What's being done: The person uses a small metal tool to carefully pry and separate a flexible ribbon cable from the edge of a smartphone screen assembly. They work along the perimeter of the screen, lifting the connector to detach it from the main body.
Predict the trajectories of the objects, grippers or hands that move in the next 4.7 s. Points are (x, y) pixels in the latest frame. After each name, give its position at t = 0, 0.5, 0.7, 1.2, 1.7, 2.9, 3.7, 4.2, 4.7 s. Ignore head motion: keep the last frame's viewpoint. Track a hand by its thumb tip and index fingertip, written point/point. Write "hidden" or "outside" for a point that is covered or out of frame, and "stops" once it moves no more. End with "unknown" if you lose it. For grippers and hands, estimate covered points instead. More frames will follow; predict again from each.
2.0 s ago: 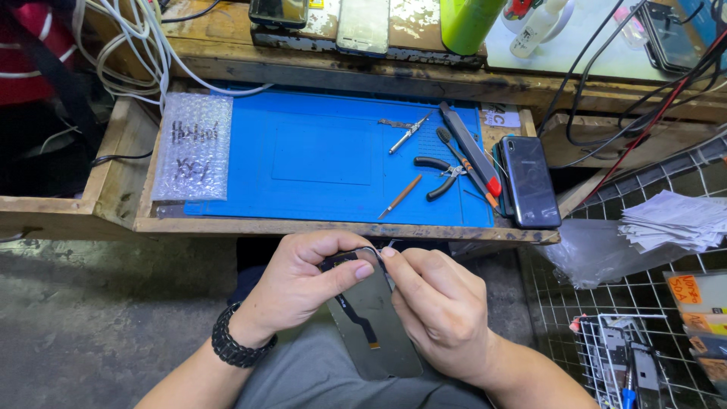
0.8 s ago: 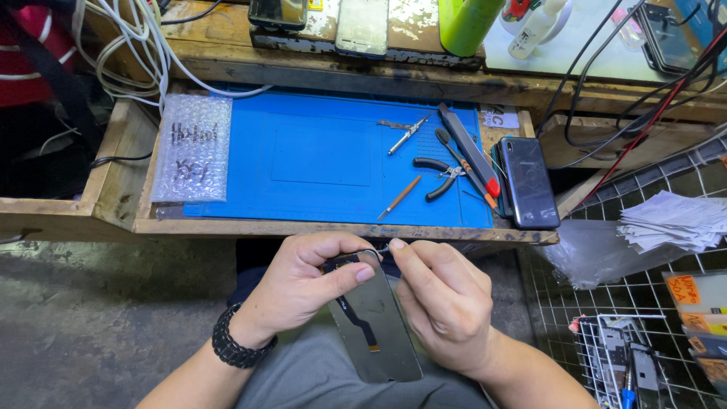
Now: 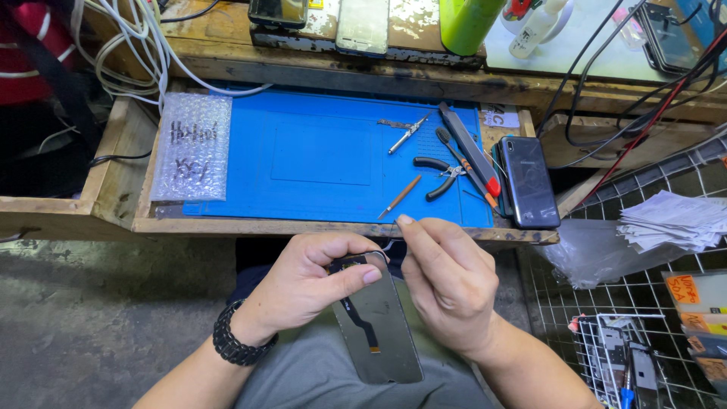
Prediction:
smartphone screen assembly with ribbon cable: (375, 318) (376, 318) (375, 319) (377, 297) (370, 163) (373, 158) (421, 226) (373, 167) (352, 228)
small thin metal pry tool: (396, 223) (403, 215) (411, 213) (423, 195) (418, 92) (409, 58) (499, 128) (461, 164) (419, 204)
left hand: (373, 274)/(382, 264) (375, 275)/(383, 266) (374, 275)/(382, 267) (385, 254)/(392, 249) (385, 146)/(382, 130) (375, 159)/(363, 112) (400, 263)/(418, 202) (368, 194)/(370, 188) (350, 232)/(362, 211)
right hand: (408, 248)/(405, 218) (415, 241)/(410, 212) (420, 238)/(417, 209) (431, 220)/(432, 191) (430, 124)/(427, 89) (423, 87)/(418, 63) (496, 141)/(500, 125) (461, 198)/(463, 174) (407, 216)/(398, 202)

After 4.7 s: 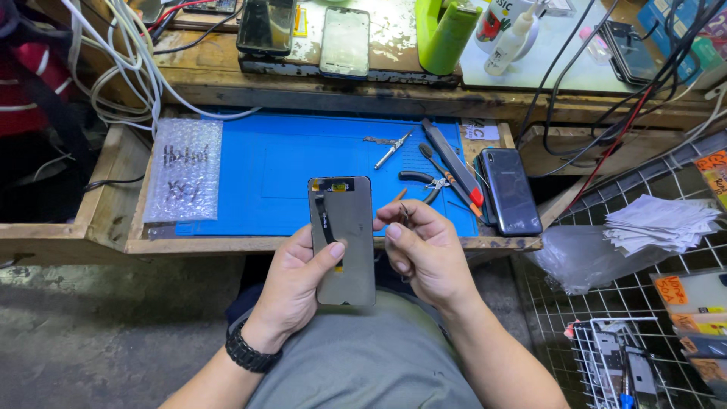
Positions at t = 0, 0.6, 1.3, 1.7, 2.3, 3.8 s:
smartphone screen assembly with ribbon cable: (342, 241) (334, 259) (339, 263) (323, 247) (318, 261) (315, 264)
small thin metal pry tool: (404, 215) (399, 235) (419, 236) (376, 218) (381, 219) (362, 232)
left hand: (340, 244)/(351, 225) (326, 254)/(343, 231) (331, 256)/(350, 236) (321, 242)/(299, 197) (318, 256)/(309, 213) (315, 258)/(314, 217)
right hand: (393, 227)/(385, 214) (396, 208)/(386, 201) (418, 190)/(405, 186) (376, 226)/(371, 199) (379, 225)/(373, 208) (373, 237)/(367, 229)

